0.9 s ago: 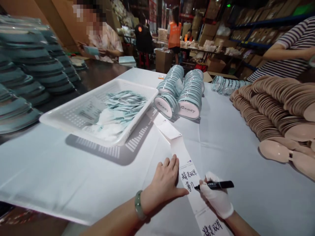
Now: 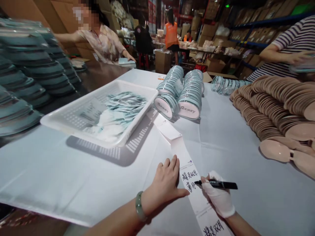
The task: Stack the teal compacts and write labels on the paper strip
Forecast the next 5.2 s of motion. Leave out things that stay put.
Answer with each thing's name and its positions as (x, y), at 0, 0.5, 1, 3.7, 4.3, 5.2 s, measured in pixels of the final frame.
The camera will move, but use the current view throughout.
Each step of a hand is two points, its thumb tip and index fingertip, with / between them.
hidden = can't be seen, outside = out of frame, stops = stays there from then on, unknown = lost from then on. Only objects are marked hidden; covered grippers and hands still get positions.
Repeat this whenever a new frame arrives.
black marker pen: (217, 184) (222, 179) (216, 176) (219, 201) (218, 202) (228, 198)
left hand: (188, 195)/(179, 160) (188, 192)/(179, 159) (185, 188)/(178, 160) (185, 188)/(178, 160) (186, 190)/(178, 160) (187, 190)/(178, 160)
right hand: (200, 176)/(208, 185) (207, 172)/(217, 179) (200, 170)/(208, 176) (199, 195)/(203, 202) (199, 194)/(203, 200) (211, 187)/(218, 196)

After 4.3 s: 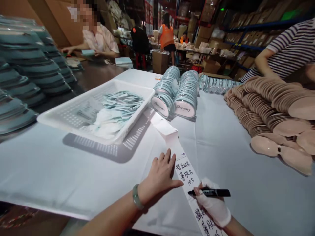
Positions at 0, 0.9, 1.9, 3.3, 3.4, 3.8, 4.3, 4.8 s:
black marker pen: (211, 193) (219, 188) (221, 189) (230, 181) (234, 178) (230, 172) (293, 215) (285, 212)
white paper label strip: (182, 164) (182, 164) (182, 164) (183, 168) (187, 172) (195, 185) (183, 168) (196, 200)
left hand: (181, 183)/(174, 156) (182, 184)/(175, 156) (182, 184)/(174, 155) (184, 190)/(177, 164) (186, 190)/(181, 175) (180, 179)/(184, 167) (174, 162)/(167, 153) (186, 191)/(181, 175)
right hand: (193, 187)/(197, 192) (205, 179)/(211, 187) (204, 181)/(210, 189) (217, 171)/(224, 177) (220, 169)/(226, 175) (216, 164)/(223, 170) (279, 194)/(281, 200) (273, 195)/(270, 198)

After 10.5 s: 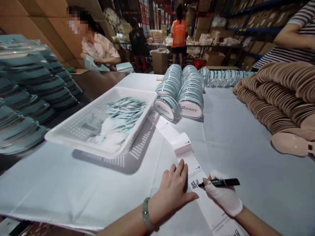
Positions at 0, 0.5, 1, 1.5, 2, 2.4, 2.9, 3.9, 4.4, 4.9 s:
black marker pen: (220, 183) (222, 181) (223, 180) (225, 173) (225, 177) (228, 178) (227, 178) (222, 192) (221, 193) (221, 197)
left hand: (197, 199)/(186, 166) (197, 199)/(187, 166) (198, 199)/(187, 167) (198, 198)/(187, 166) (198, 198)/(187, 166) (198, 198)/(188, 167) (198, 198)/(187, 166) (198, 203)/(186, 164) (197, 204)/(186, 165) (192, 189)/(186, 165)
right hand: (202, 177)/(208, 184) (205, 174)/(211, 181) (206, 173)/(212, 179) (209, 169)/(219, 175) (210, 171)/(216, 177) (211, 172)/(219, 179) (210, 173)/(216, 180) (202, 185)/(207, 189) (203, 184)/(207, 191) (204, 190)/(209, 199)

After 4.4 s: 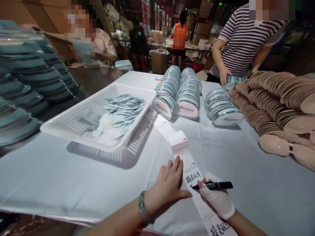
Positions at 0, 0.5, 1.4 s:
left hand: (190, 197)/(182, 161) (187, 184)/(182, 162) (186, 184)/(182, 163)
right hand: (197, 178)/(201, 185) (198, 183)/(202, 192) (199, 181)/(203, 186)

